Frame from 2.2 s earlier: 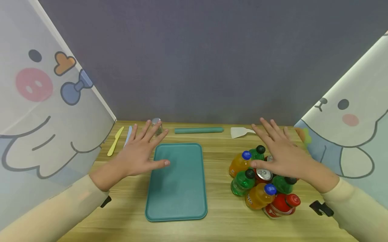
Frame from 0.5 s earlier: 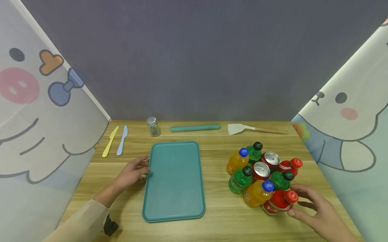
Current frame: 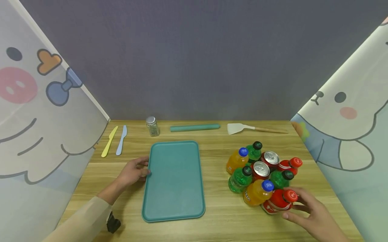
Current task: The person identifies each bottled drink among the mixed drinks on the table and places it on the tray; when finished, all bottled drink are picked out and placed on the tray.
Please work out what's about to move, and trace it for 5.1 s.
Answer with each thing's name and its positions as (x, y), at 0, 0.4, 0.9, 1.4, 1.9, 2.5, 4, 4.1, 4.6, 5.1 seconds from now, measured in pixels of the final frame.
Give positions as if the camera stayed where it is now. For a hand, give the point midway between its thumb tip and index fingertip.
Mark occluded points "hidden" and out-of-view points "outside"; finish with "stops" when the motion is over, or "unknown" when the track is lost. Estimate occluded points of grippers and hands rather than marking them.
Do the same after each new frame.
red cola bottle: (278, 202) (278, 202) (280, 203) (299, 198) (306, 182) (228, 162) (159, 139) stops
right hand: (287, 205) (285, 205) (288, 206) (310, 201) (321, 182) (236, 163) (153, 136) (153, 136) (152, 136) (152, 140)

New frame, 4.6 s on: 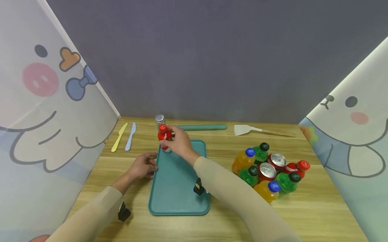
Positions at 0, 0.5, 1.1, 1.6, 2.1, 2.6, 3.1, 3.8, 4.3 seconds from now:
orange soda bottle with blue cap: (266, 190) (266, 190) (266, 190) (266, 190) (266, 190) (266, 190) (266, 190) (263, 193) (265, 200)
right hand: (160, 134) (161, 137) (191, 142) (244, 152) (278, 180) (279, 193) (272, 196) (270, 196) (270, 199)

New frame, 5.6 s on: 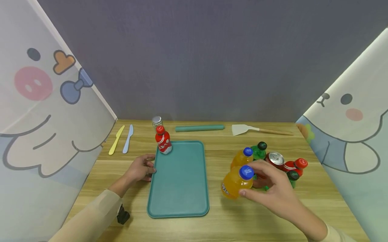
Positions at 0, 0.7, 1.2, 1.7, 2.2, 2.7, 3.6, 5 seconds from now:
orange soda bottle with blue cap: (236, 182) (196, 158) (187, 145) (181, 139) (178, 138) stops
right hand: (243, 183) (195, 154) (184, 140) (178, 132) (174, 132) (174, 133) (175, 140) (251, 145)

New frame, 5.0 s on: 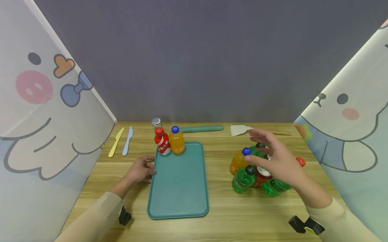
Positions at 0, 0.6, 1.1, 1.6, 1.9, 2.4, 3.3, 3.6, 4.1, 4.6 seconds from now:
right hand: (250, 145) (290, 158) (299, 169) (294, 180) (292, 182) (289, 186) (288, 188) (288, 188) (295, 185) (299, 186)

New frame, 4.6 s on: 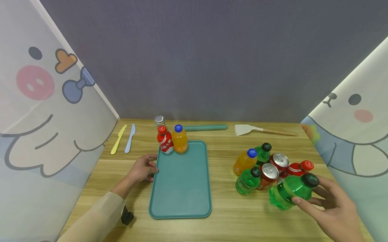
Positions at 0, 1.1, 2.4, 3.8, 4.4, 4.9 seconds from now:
green soda bottle with black cap: (292, 192) (227, 157) (196, 141) stops
right hand: (307, 191) (234, 154) (196, 135) (194, 140) (204, 144) (236, 148)

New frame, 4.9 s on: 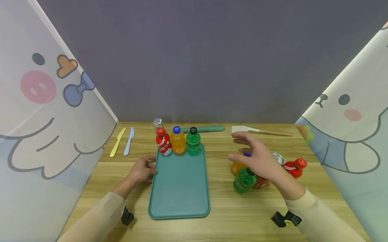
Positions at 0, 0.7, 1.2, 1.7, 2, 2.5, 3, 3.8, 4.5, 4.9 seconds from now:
red cola bottle: (292, 169) (292, 169) (292, 169) (292, 169) (288, 170) (289, 170) (289, 171) (297, 169) (308, 157) (290, 149)
right hand: (232, 146) (288, 159) (309, 166) (306, 170) (299, 171) (296, 173) (297, 173) (307, 170) (320, 155) (302, 145)

